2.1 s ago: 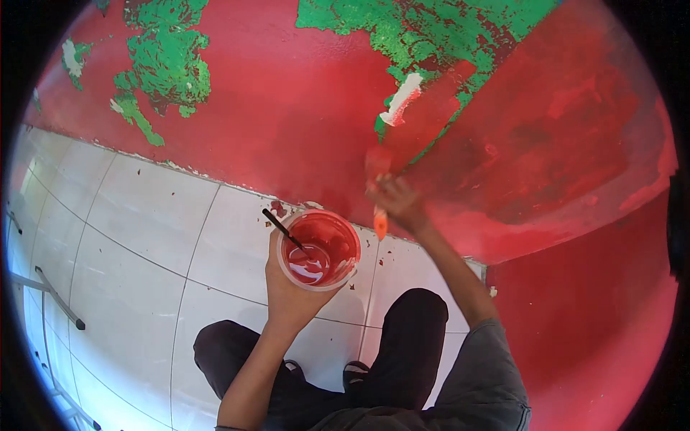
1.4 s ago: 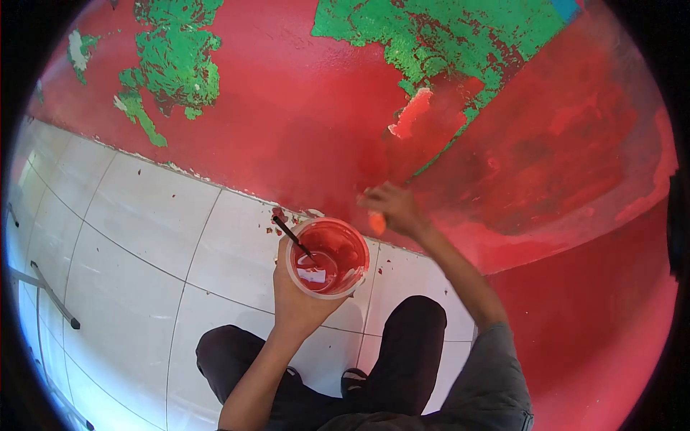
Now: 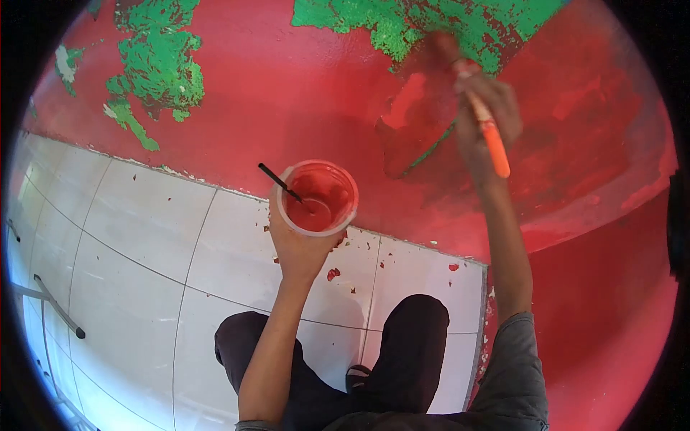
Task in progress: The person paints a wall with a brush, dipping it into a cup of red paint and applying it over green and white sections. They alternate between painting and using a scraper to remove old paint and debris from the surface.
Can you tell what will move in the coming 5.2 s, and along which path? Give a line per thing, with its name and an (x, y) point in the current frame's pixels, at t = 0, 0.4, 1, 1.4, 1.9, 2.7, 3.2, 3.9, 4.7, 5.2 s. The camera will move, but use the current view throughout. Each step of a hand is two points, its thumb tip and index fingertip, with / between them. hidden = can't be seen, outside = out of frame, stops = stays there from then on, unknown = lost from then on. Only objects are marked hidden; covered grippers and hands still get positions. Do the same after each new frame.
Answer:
clear plastic cup of red paint with black stirrer: (317, 198) (321, 197) (335, 201) (339, 201) (342, 201) (329, 203) (350, 225) (360, 230) (360, 220) (333, 214)
paintbrush with orange handle: (474, 102) (391, 186) (396, 206) (415, 198) (570, 109) (432, 180) (424, 197) (398, 201) (407, 212) hidden
left hand: (352, 214)/(296, 171) (358, 214)/(301, 171) (369, 219)/(316, 174) (371, 219)/(320, 175) (371, 220)/(325, 175) (362, 222)/(309, 179) (378, 239)/(344, 199) (384, 244)/(353, 204) (385, 233)/(352, 197) (361, 231)/(320, 193)
right hand: (455, 88)/(462, 72) (392, 193)/(382, 185) (400, 209)/(391, 204) (416, 197)/(407, 189) (542, 95)/(545, 86) (435, 184)/(423, 172) (406, 209)/(413, 186) (381, 213)/(383, 205) (423, 204)/(419, 207) unknown

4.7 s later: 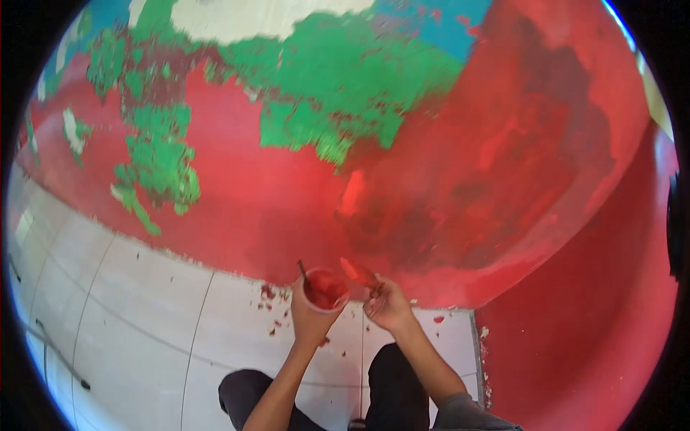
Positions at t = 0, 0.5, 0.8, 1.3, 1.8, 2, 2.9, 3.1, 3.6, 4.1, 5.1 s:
clear plastic cup of red paint with black stirrer: (326, 290) (306, 287) (301, 289) (291, 294) (320, 270) (338, 219) (318, 229) (319, 233) (313, 237) (283, 231) (255, 242)
paintbrush with orange handle: (365, 279) (523, 39) (387, 212) (421, 147) (480, 93) (492, 83) (520, 35) (471, 142) (392, 167) outside (341, 175)
left hand: (347, 297)/(318, 274) (329, 298)/(295, 273) (323, 299)/(289, 275) (314, 304)/(279, 280) (346, 285)/(310, 253) (366, 242)/(322, 197) (347, 253)/(305, 208) (347, 257)/(305, 210) (343, 261)/(299, 214) (318, 255)/(270, 208) (293, 268)/(238, 217)
right hand: (377, 271)/(375, 273) (508, 37)/(502, 29) (393, 212)/(379, 205) (425, 150)/(407, 142) (474, 82)/(462, 70) (477, 93)/(471, 87) (514, 33)/(508, 21) (470, 153)/(460, 142) (396, 150)/(386, 137) outside (336, 182)/(331, 176)

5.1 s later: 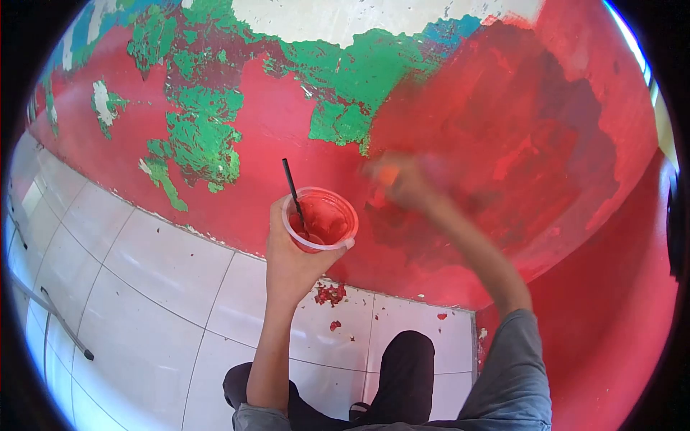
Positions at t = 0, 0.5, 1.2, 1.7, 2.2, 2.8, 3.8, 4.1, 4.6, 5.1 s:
clear plastic cup of red paint with black stirrer: (320, 219) (320, 221) (307, 218) (294, 217) (304, 211) (297, 207) (294, 209) (300, 209) (325, 211) (326, 212)
paintbrush with orange handle: (381, 172) (361, 223) (355, 181) (344, 223) (372, 99) (430, 76) (366, 240) (392, 204) (451, 147) (387, 243)
left hand: (351, 242)/(305, 197) (347, 244)/(305, 197) (338, 239)/(292, 194) (329, 236)/(280, 193) (336, 230)/(290, 189) (330, 226)/(283, 187) (331, 228)/(277, 183) (336, 227)/(283, 184) (357, 230)/(307, 185) (358, 235)/(308, 187)
right hand: (376, 178)/(371, 172) (364, 222)/(355, 216) (357, 183)/(348, 177) (346, 225)/(338, 220) (372, 99)/(365, 92) (427, 70)/(424, 61) (370, 244)/(358, 237) (389, 209)/(383, 201) (453, 144)/(446, 134) (389, 251)/(381, 241)

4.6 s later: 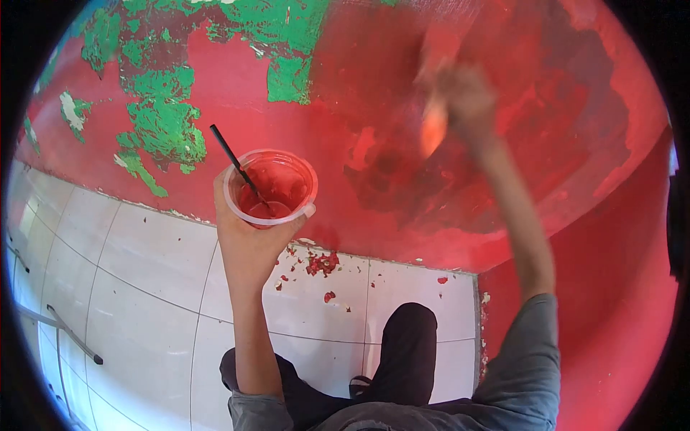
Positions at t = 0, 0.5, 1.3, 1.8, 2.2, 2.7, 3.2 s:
clear plastic cup of red paint with black stirrer: (271, 187) (273, 189) (290, 192) (290, 203) (298, 207) stops
paintbrush with orange handle: (436, 95) (371, 209) (487, 66) (379, 227) (376, 240) (524, 72) (507, 84)
left hand: (312, 207)/(249, 158) (314, 212)/(250, 161) (332, 216)/(268, 163) (331, 227)/(267, 172) (338, 229)/(276, 174) (338, 227)/(274, 172) (333, 229)/(276, 175)
right hand: (438, 91)/(426, 78) (374, 218)/(365, 207) (489, 62)/(482, 45) (380, 232)/(372, 225) (377, 246)/(368, 237) (513, 84)/(509, 74) (506, 82)/(505, 67)

